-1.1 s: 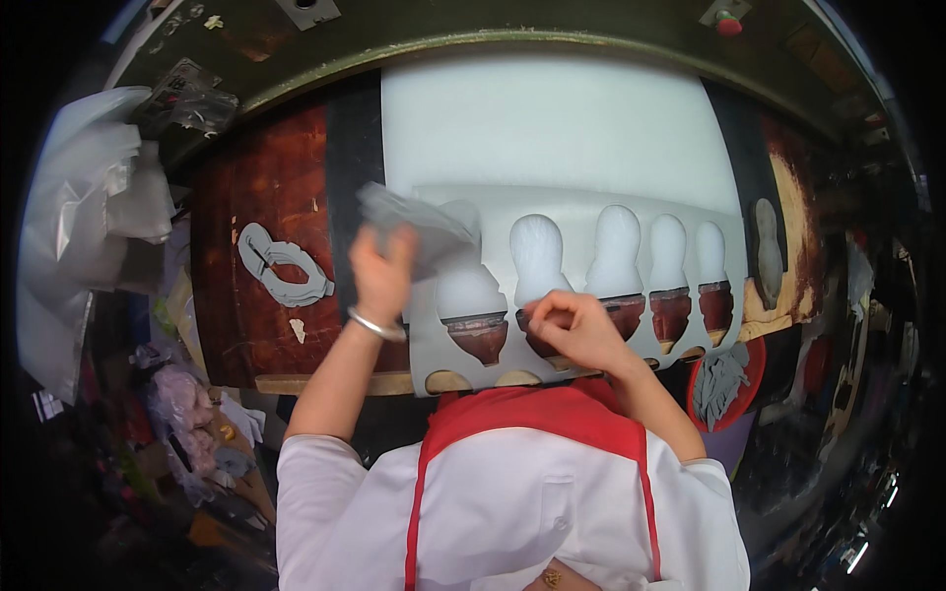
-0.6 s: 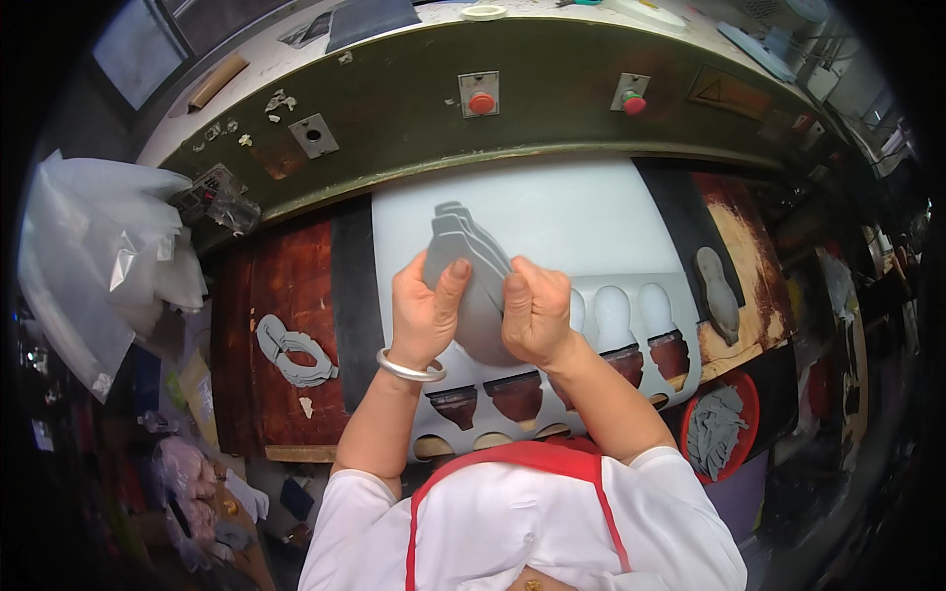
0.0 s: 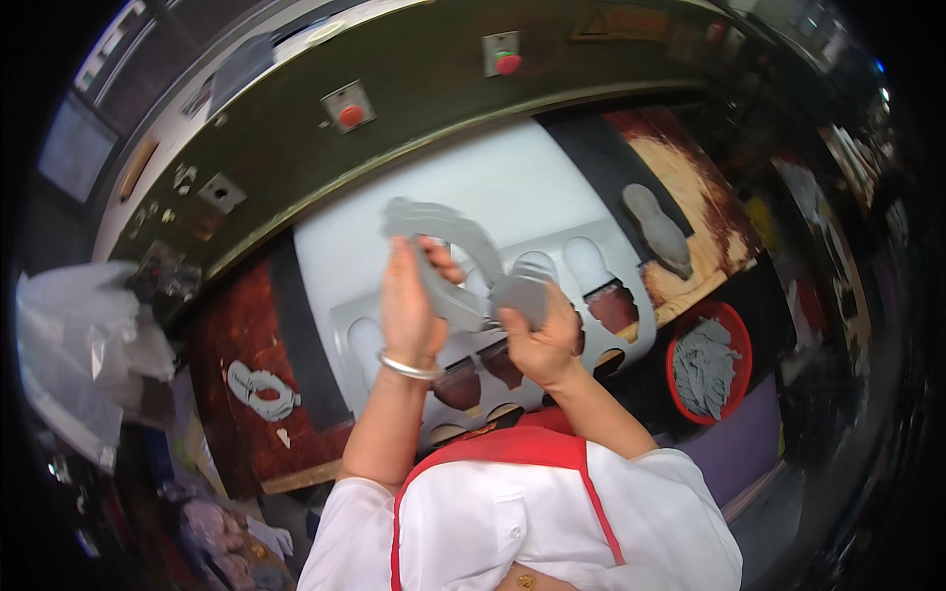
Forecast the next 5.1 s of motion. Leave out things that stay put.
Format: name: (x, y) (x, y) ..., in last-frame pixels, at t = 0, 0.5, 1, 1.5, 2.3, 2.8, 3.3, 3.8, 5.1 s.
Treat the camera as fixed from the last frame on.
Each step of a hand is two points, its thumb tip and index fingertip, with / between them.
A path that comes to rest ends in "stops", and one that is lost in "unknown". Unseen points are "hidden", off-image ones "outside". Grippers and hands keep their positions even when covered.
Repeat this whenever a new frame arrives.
stack of grey ring-shaped shoe pieces: (440, 259) (445, 267) (428, 272) (341, 379) (256, 392) stops
bunch of grey oval offcuts: (520, 297) (746, 369) (717, 353) hidden hidden hidden hidden hidden hidden
grey sheet with shoe-shaped holes: (495, 337) (495, 337) (495, 337) (495, 337) (495, 337) (469, 355) (379, 529) outside outside
left hand: (390, 238)/(425, 245) (473, 266)/(478, 302) (415, 295)/(431, 257) (282, 405)/(286, 402) (301, 399)/(295, 401) (396, 453)/(385, 447) outside outside outside
right hand: (506, 311)/(521, 302) (756, 364)/(741, 369) (555, 299)/(573, 228) (361, 400)/(338, 375) (637, 266)/(645, 252) (630, 237)/(637, 229) (401, 430)/(415, 422) outside outside

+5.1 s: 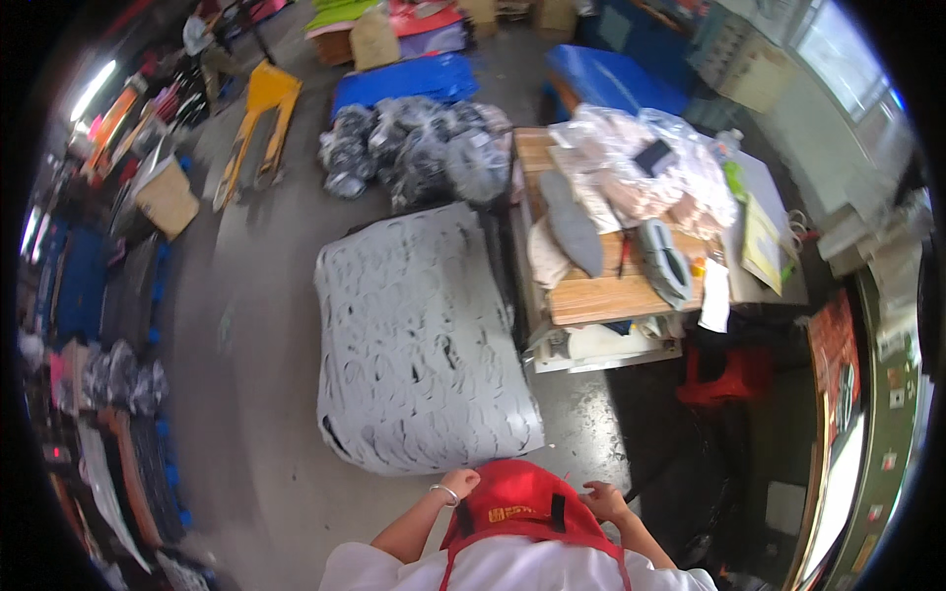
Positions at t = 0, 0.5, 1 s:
left hand: (475, 474)/(474, 476) (547, 469)/(546, 467) (672, 321)/(667, 298)
right hand: (579, 495)/(585, 486) (610, 547)/(613, 539) (672, 500)/(677, 488)

